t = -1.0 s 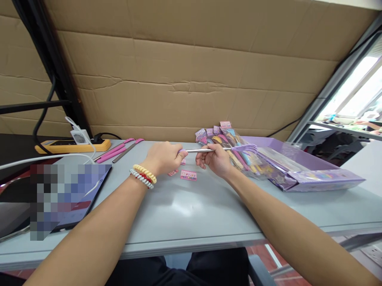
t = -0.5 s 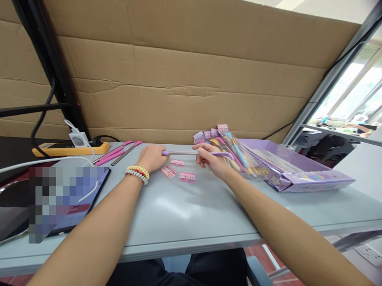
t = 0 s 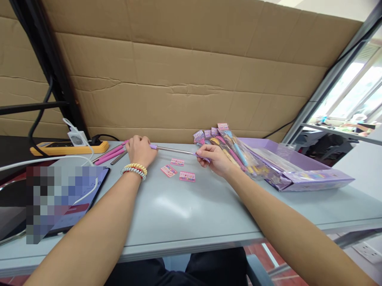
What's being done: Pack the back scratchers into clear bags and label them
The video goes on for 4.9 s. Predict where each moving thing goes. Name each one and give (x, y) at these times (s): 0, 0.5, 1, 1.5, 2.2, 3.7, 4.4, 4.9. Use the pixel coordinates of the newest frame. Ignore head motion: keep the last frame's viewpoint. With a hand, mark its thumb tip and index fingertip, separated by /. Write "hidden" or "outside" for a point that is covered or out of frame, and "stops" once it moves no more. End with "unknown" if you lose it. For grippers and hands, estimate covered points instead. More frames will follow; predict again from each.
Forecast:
purple telescopic back scratcher: (175, 150) (174, 152) (175, 154) (177, 153) (183, 153) (205, 145) (209, 136) (204, 143)
left hand: (153, 147)/(149, 145) (148, 149)/(146, 148) (143, 149)/(143, 149) (144, 150)/(146, 150) (155, 152)/(155, 151) (190, 163)/(183, 171) (172, 151)/(173, 154) (154, 149)/(153, 148)
right hand: (197, 152)/(200, 156) (195, 153)/(198, 153) (192, 159)/(195, 161) (193, 158)/(198, 161) (194, 157)/(200, 160) (187, 160)/(181, 152) (195, 147)/(200, 154) (195, 146)/(199, 157)

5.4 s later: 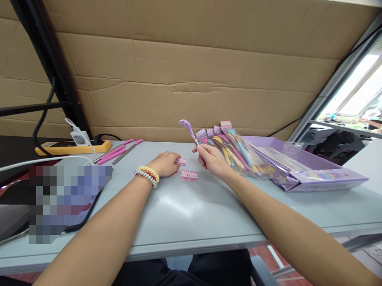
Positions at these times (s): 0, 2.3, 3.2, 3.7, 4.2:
purple telescopic back scratcher: (198, 144) (187, 135) (168, 131) (177, 140) (180, 142)
clear plastic bag with hang tab: hidden (284, 141) (202, 137) (202, 142) (201, 145)
clear plastic bag: hidden (286, 145) (216, 161) (220, 176) (219, 177)
left hand: (180, 163)/(180, 164) (178, 147)/(176, 150) (163, 143)/(161, 147) (171, 150)/(169, 154) (172, 151)/(170, 155)
right hand: (196, 146)/(194, 154) (293, 149)/(296, 144) (212, 153)/(213, 142) (205, 159)/(207, 155) (201, 171)/(206, 160)

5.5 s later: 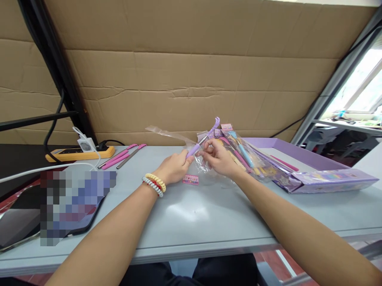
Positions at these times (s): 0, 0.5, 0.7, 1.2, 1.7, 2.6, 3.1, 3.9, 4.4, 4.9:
purple telescopic back scratcher: (200, 145) (207, 151) (204, 153) (213, 155) (212, 155) (209, 156) (206, 158) stops
clear plastic bag with hang tab: (182, 141) (183, 145) (182, 148) (177, 155) (149, 141) (173, 140) (165, 135) (168, 133) (165, 134) (172, 138)
left hand: (192, 157)/(189, 163) (200, 164)/(200, 161) (199, 159)/(195, 167) (185, 143)/(183, 146) (181, 139)/(180, 140) (182, 148)/(181, 153) (175, 138)/(175, 143) (181, 137)/(184, 144) (177, 134)/(182, 142) (189, 143)/(191, 152)
right hand: (200, 153)/(205, 149) (202, 156)/(201, 150) (202, 149)/(201, 152) (206, 140)/(210, 155) unknown

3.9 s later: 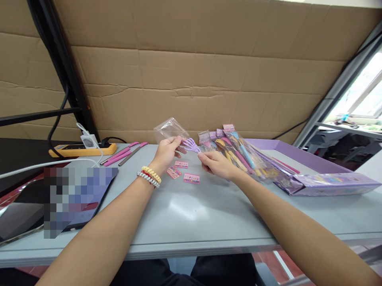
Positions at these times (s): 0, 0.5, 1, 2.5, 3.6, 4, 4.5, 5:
purple telescopic back scratcher: (206, 157) (206, 157) (206, 157) (192, 149) (189, 145) (176, 140) stops
clear plastic bag with hang tab: (171, 132) (168, 132) (175, 136) (165, 132) (157, 124) (153, 124) (163, 130) (167, 133)
left hand: (184, 136)/(186, 143) (180, 132)/(184, 140) (192, 141)/(193, 151) (184, 135)/(183, 139) (193, 141)/(189, 145) (178, 135)/(176, 138) (180, 137)/(180, 142) (181, 138)/(182, 144)
right hand: (197, 154)/(207, 169) (198, 153)/(208, 167) (198, 154)/(207, 168) (197, 153)/(200, 160) (199, 157)/(201, 148) (201, 163)/(197, 152) (194, 169)/(197, 158) (195, 168)/(195, 159)

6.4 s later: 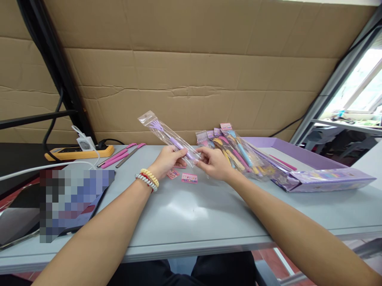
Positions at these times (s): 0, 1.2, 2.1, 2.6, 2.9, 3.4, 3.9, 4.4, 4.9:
purple telescopic back scratcher: (174, 141) (165, 138) (180, 140) (181, 136) (180, 138) (188, 130) (177, 132) (181, 137) (187, 138)
clear plastic bag with hang tab: (169, 137) (162, 136) (175, 133) (177, 129) (176, 132) (186, 120) (176, 123) (182, 128) (194, 128)
left hand: (189, 150)/(187, 155) (180, 142)/(179, 148) (197, 166)/(192, 161) (196, 161)/(193, 156) (196, 165)/(192, 155) (196, 155)/(193, 149) (179, 155)/(179, 149) (181, 161)/(182, 155) (176, 157)/(180, 151)
right hand: (195, 162)/(194, 156) (194, 169)/(190, 159) (192, 165)/(200, 166) (191, 162)/(201, 169) (192, 159)/(202, 169) (194, 155)/(202, 165) (191, 184)/(192, 175) (192, 183)/(191, 175) (191, 182)/(189, 174)

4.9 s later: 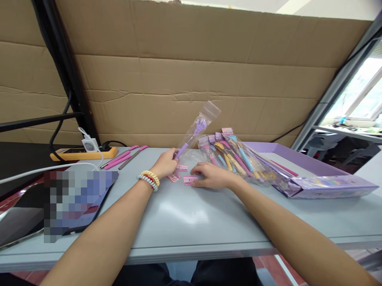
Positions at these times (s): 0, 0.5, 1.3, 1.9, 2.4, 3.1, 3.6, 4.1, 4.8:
purple telescopic back scratcher: (189, 141) (193, 144) (193, 146) (196, 148) (197, 150) (197, 151) (195, 151) (194, 150) (190, 149)
clear plastic bag with hang tab: (196, 132) (201, 138) (201, 142) (203, 145) (204, 147) (204, 148) (203, 148) (202, 147) (198, 148)
pink label card: (191, 180) (192, 181) (222, 138) (227, 136) (232, 135) (237, 136) (236, 138) (231, 139) (229, 140)
left hand: (178, 160)/(182, 155) (177, 161)/(182, 157) (172, 160)/(178, 154) (174, 160)/(179, 156) (174, 161)/(180, 157) (175, 162)/(181, 159) (173, 162)/(178, 158) (172, 162)/(177, 158) (169, 159)/(175, 154)
right hand: (192, 185)/(191, 177) (193, 186)/(194, 179) (218, 143)/(223, 149) (225, 146)/(230, 149) (227, 141)/(235, 144) (231, 140)/(239, 137) (228, 144)/(235, 140) (229, 137)/(229, 146) (223, 143)/(228, 147)

